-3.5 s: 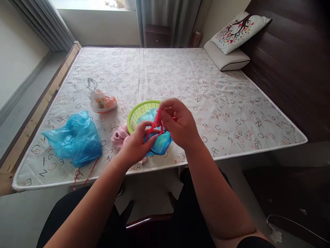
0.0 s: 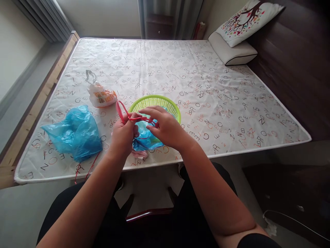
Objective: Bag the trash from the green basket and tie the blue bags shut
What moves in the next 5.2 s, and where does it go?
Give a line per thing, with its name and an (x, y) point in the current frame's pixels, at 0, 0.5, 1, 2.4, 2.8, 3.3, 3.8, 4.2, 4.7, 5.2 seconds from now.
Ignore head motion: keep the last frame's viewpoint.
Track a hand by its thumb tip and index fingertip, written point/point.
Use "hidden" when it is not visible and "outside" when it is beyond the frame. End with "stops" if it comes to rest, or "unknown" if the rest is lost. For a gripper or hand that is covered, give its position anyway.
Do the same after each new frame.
left hand: (138, 112)/(137, 117) (108, 100)/(121, 113) (118, 100)/(127, 119) (132, 113)/(131, 117) (133, 119)/(134, 113) (143, 118)/(140, 116) (146, 116)/(144, 123) (147, 118)/(146, 123) (146, 119)/(142, 119) (147, 118)/(142, 120)
right hand: (150, 125)/(137, 112) (152, 126)/(157, 130) (135, 135)/(137, 128) (137, 134)/(143, 134) (146, 116)/(152, 119) (142, 117)/(150, 120) (141, 120)/(147, 123) (150, 112)/(150, 113) (145, 116)/(149, 120) (144, 126)/(146, 126)

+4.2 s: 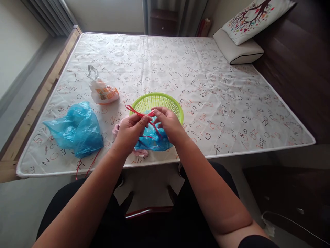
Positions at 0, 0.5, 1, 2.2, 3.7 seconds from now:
filled blue drawstring bag: (152, 136) (151, 136) (150, 136) (152, 133) (150, 119)
left hand: (150, 116)/(148, 121) (148, 116)/(144, 117) (149, 116)/(144, 118) (148, 117)/(146, 118) (136, 119)/(134, 116)
right hand: (153, 110)/(152, 110) (147, 114)/(151, 118) (146, 124)/(148, 124) (154, 112)/(152, 105) (157, 130)/(159, 110)

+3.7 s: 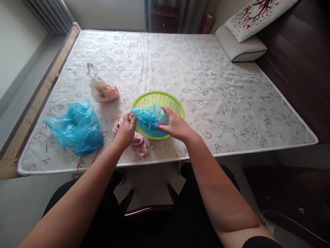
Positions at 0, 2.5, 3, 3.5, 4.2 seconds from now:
filled blue drawstring bag: (150, 118) (113, 113) (113, 115) (113, 121) (113, 124)
left hand: (136, 117)/(134, 115) (114, 115)/(108, 112) (111, 130)/(107, 129) (116, 136)/(109, 136) (109, 128)/(97, 120)
right hand: (156, 128)/(159, 109) (155, 119)/(154, 121) (154, 121)/(153, 122) (153, 122)/(152, 122) (152, 123)/(151, 124)

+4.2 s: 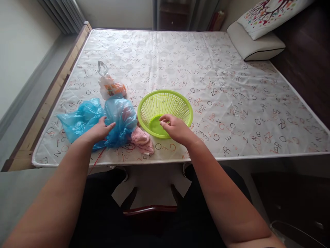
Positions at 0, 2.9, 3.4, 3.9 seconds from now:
crumpled blue drawstring bag: (82, 121) (64, 121) (73, 123) (82, 126)
green plastic basket: (165, 114) (165, 113) (164, 113) (155, 117)
left hand: (117, 125)/(105, 118) (29, 117)/(58, 108) unknown
right hand: (160, 122)/(159, 123) (159, 124)/(158, 125) (161, 121)/(159, 123) (131, 146)/(130, 148)

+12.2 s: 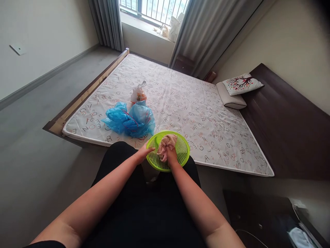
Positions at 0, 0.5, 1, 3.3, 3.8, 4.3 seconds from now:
green plastic basket: (169, 151) (171, 149) (170, 147) hidden (167, 142) (169, 148)
pink cloth: (166, 146) (159, 147) (159, 146) hidden (156, 144) (167, 138)
left hand: (156, 148)/(156, 140) (159, 156)/(158, 147) (158, 151)/(154, 145) unknown
right hand: (165, 146)/(164, 141) (158, 149)/(158, 143) (160, 149)/(161, 143) unknown

